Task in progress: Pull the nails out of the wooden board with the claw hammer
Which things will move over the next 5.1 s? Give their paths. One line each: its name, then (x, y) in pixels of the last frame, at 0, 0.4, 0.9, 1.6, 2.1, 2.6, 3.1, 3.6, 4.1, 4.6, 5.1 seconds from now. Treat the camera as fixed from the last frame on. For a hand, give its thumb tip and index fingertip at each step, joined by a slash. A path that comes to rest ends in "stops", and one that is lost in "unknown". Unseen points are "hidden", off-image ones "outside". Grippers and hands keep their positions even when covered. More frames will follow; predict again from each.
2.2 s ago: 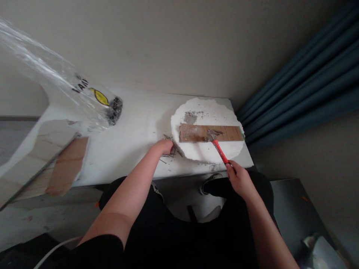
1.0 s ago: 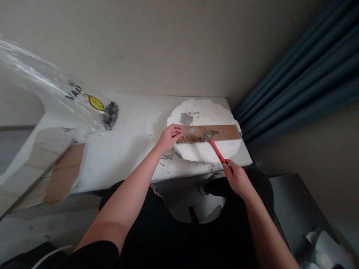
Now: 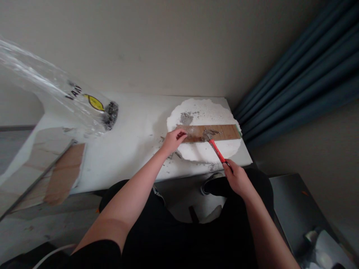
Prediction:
claw hammer with red handle: (217, 151) (218, 151) (218, 151) (211, 140) (205, 137) (205, 138) (206, 140) (204, 142) (203, 142) (206, 143) (205, 146)
left hand: (186, 136)/(187, 135) (186, 135)/(187, 134) (187, 135)/(187, 134) (188, 136)/(185, 129) (187, 136)/(184, 128) (187, 136)/(184, 127) (187, 137)/(184, 128) (188, 137)/(184, 128) (188, 137)/(185, 128) (187, 138)/(186, 129) (172, 132)/(174, 125)
right hand: (223, 164)/(221, 165) (223, 165)/(221, 165) (224, 164)/(221, 164) (219, 156)/(215, 158) (212, 153)/(208, 153) (212, 153)/(208, 153) (213, 154)/(209, 153) (213, 156)/(209, 155) (212, 156)/(208, 155) (212, 159)/(209, 156) (211, 160)/(208, 158)

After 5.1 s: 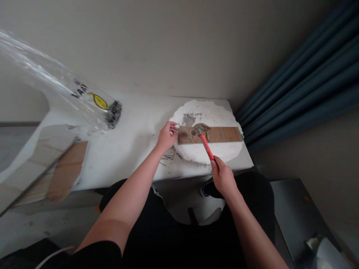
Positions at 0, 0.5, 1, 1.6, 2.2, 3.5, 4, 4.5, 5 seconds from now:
small metal nail: hidden hidden hidden hidden (173, 135) (191, 135) stops
left hand: (174, 132)/(176, 125) (170, 132)/(171, 125) (163, 143)/(163, 142) (168, 157)/(170, 154) (175, 137)/(173, 135) (190, 136)/(191, 133) (190, 137)/(191, 134) (191, 137)/(188, 130) (191, 138)/(188, 129)
right hand: (212, 161)/(209, 159) (208, 163)/(207, 160) (214, 163)/(212, 160) (219, 162)/(216, 160) (219, 162)/(216, 160) (219, 162)/(216, 160) (220, 162)/(216, 160) (216, 156)/(211, 154) (216, 158)/(211, 156)

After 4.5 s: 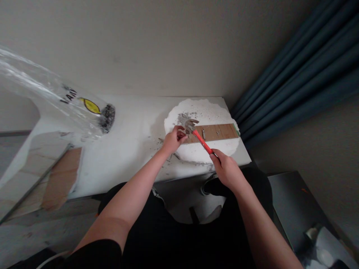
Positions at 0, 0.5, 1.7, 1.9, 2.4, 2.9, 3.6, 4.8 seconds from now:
claw hammer with red handle: (204, 143) (203, 143) (202, 145) (202, 143) (202, 146) (202, 149) (219, 148) (219, 147)
small metal nail: hidden hidden hidden hidden hidden hidden (169, 129) (187, 133)
left hand: (187, 137)/(184, 130) (187, 138)/(184, 129) (179, 135)/(180, 125) (176, 135)/(178, 125) (177, 136)/(180, 129) (163, 139)/(163, 138) (169, 131)/(169, 127) (187, 134)/(188, 132)
right hand: (212, 155)/(208, 153) (212, 157)/(208, 155) (210, 157)/(207, 155) (210, 157)/(207, 155) (208, 159)/(206, 156) (209, 161)/(207, 159) (224, 159)/(221, 157) (224, 159)/(221, 158)

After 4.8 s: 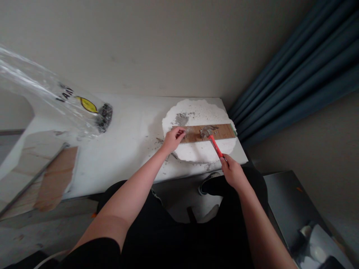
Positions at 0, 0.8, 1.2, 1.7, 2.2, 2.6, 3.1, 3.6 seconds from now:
claw hammer with red handle: (217, 147) (211, 140) (203, 142) (200, 144) (199, 145) (203, 146) (205, 146) (208, 128)
left hand: (185, 134)/(186, 132) (186, 136)/(183, 129) (186, 137)/(183, 129) (185, 138)/(183, 129) (170, 132)/(169, 122) (167, 131)/(165, 120) (161, 138)/(161, 133) (161, 159)/(160, 157)
right hand: (221, 159)/(218, 158) (217, 154)/(213, 152) (210, 155)/(206, 154) (208, 157)/(204, 156) (207, 157)/(203, 157) (208, 159)/(205, 155) (211, 157)/(207, 156) (213, 137)/(211, 141)

